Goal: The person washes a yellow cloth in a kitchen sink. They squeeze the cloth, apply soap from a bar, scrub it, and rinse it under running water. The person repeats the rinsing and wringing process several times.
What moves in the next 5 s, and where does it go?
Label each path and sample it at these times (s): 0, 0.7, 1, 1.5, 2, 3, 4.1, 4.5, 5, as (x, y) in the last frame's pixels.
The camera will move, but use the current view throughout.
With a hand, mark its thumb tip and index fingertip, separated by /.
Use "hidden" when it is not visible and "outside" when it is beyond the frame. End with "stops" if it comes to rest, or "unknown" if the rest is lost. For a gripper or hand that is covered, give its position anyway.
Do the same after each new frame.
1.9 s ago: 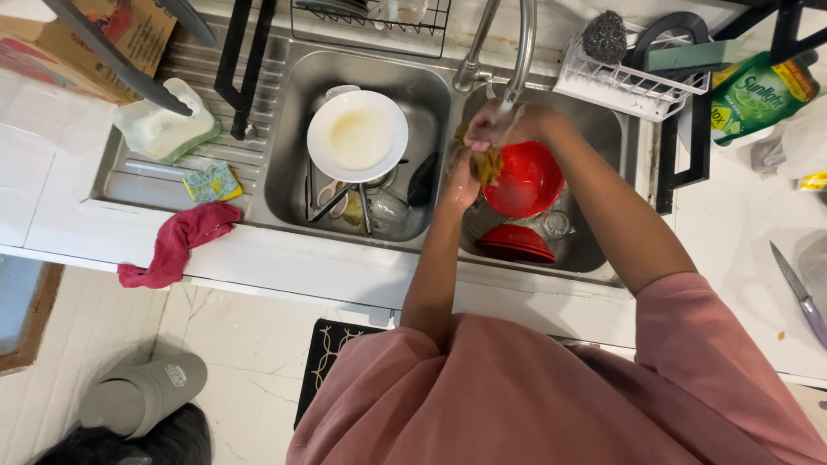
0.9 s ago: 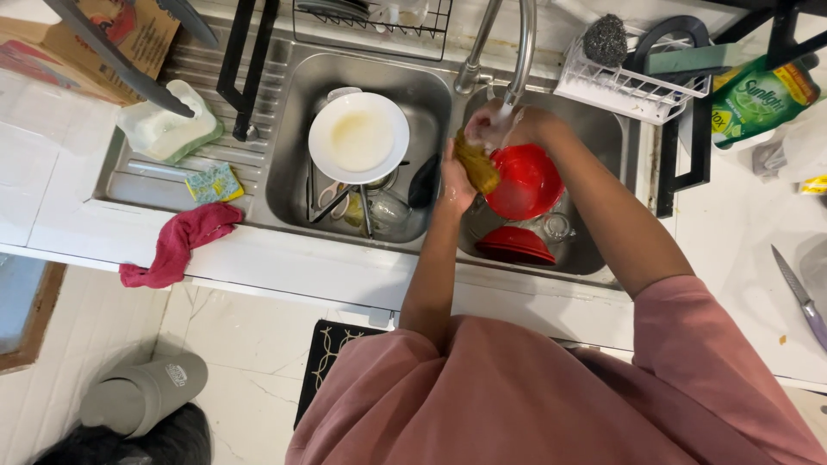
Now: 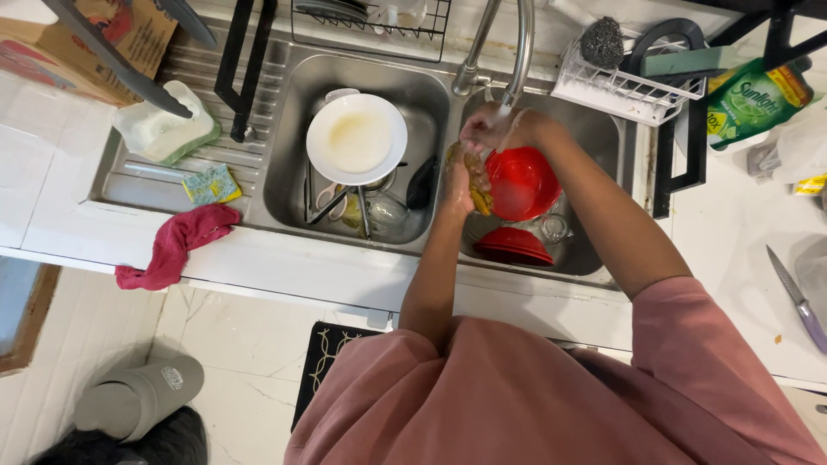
yellow cloth: (474, 183) (481, 177) (479, 185) (477, 185) (481, 179) (481, 177) (485, 187) (504, 194) (515, 212)
left hand: (468, 142)/(481, 147) (463, 147)/(483, 143) (462, 135)/(486, 141) (458, 143)/(471, 147) (467, 147)/(482, 149) (462, 144)/(487, 154) (483, 144)/(504, 171) (514, 149)/(526, 191) (541, 161)/(537, 213)
right hand: (466, 135)/(465, 142) (468, 144)/(471, 151) (476, 159)/(481, 153) (465, 144)/(469, 153) (470, 146)/(466, 145) (493, 120)/(490, 114) (507, 148)/(485, 108) (540, 196)/(530, 154) (531, 205)/(541, 186)

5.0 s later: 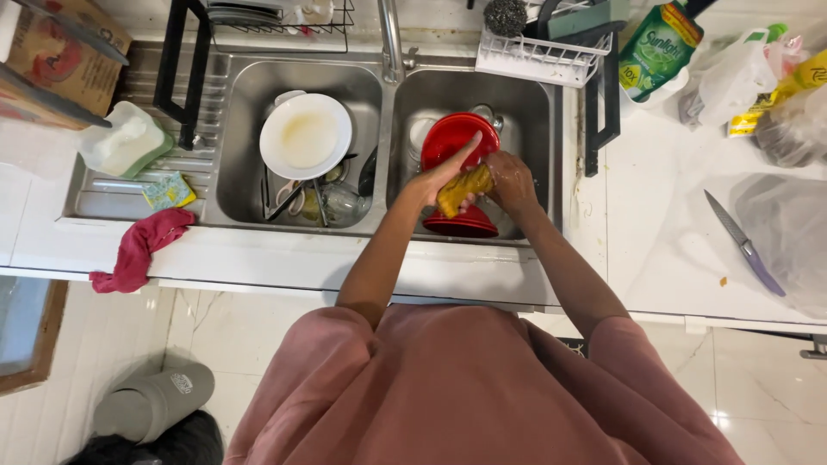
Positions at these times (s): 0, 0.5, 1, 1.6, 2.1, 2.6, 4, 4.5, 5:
yellow cloth: (463, 189) hidden hidden (472, 173) (478, 171) hidden (495, 153) (481, 146) (488, 153)
left hand: (475, 135)/(483, 187) (500, 164)/(466, 181) (502, 157)/(479, 159) (469, 147)/(470, 175) (478, 137)/(490, 183) (516, 145)/(486, 169) (517, 168)/(486, 153) (473, 125)/(469, 153) (513, 131)/(480, 173)
right hand: (479, 181)/(483, 161) (475, 194)/(472, 193) (466, 190)/(470, 193) (490, 187)/(484, 150) (500, 163)/(488, 143) (497, 181)/(497, 174) (487, 182)/(506, 182) (486, 166)/(485, 121) (500, 170)/(510, 167)

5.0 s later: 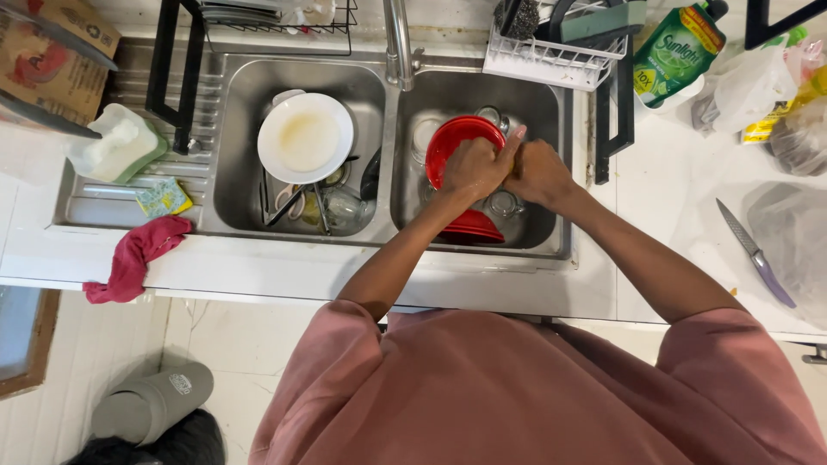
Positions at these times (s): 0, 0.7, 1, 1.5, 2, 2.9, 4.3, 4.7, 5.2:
yellow cloth: (495, 154) (510, 168) (517, 175) (515, 174) (475, 149) (406, 167) (437, 155) (433, 163) (429, 156)
left hand: (521, 133)/(487, 176) (525, 156)/(499, 173) (522, 156)/(503, 173) (520, 155)/(502, 168) (459, 136)/(459, 157) (406, 154)/(411, 158) (411, 134)/(424, 126) (425, 133)/(434, 131) (414, 137)/(433, 126)
right hand: (507, 172)/(518, 169) (499, 195)/(511, 192) (498, 199)/(510, 193) (500, 199)/(511, 196) (486, 178)/(479, 185) (430, 99)/(430, 98) (404, 129)/(412, 138) (402, 122)/(399, 126) (406, 121)/(410, 131)

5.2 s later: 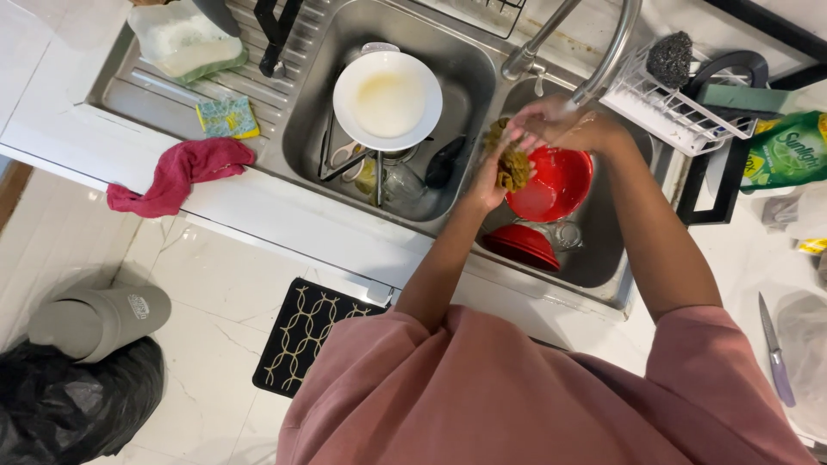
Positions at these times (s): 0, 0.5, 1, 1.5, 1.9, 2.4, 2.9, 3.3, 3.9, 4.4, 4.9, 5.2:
yellow cloth: (512, 163) (512, 177) (514, 180) (515, 174) (503, 163) (502, 167) (541, 184) (542, 187) (560, 191) (575, 194) (561, 191) (555, 197)
small metal faucet handle: (539, 80) (539, 80) (539, 80) (539, 80) (540, 71) (546, 65) (546, 65) (546, 65) (546, 65) hidden hidden hidden
left hand: (498, 135)/(519, 132) (510, 148)/(521, 142) (511, 144)/(527, 149) (513, 133)/(527, 148) (506, 137)/(513, 146) (511, 144)/(518, 156) (532, 144)/(573, 177) (567, 129)/(557, 209) (584, 192)/(546, 181) (599, 178)/(548, 179) (574, 170)/(536, 194) (572, 163)/(552, 207)
right hand: (517, 121)/(510, 130) (517, 136)/(511, 138) (522, 137)/(514, 144) (546, 103)/(544, 100) (556, 69)/(544, 78) (551, 115)/(539, 90) (554, 177)/(573, 152) (556, 198)/(563, 177) (536, 215)/(530, 216) (544, 198)/(542, 204) (558, 207)/(569, 184) (574, 206)/(581, 181)

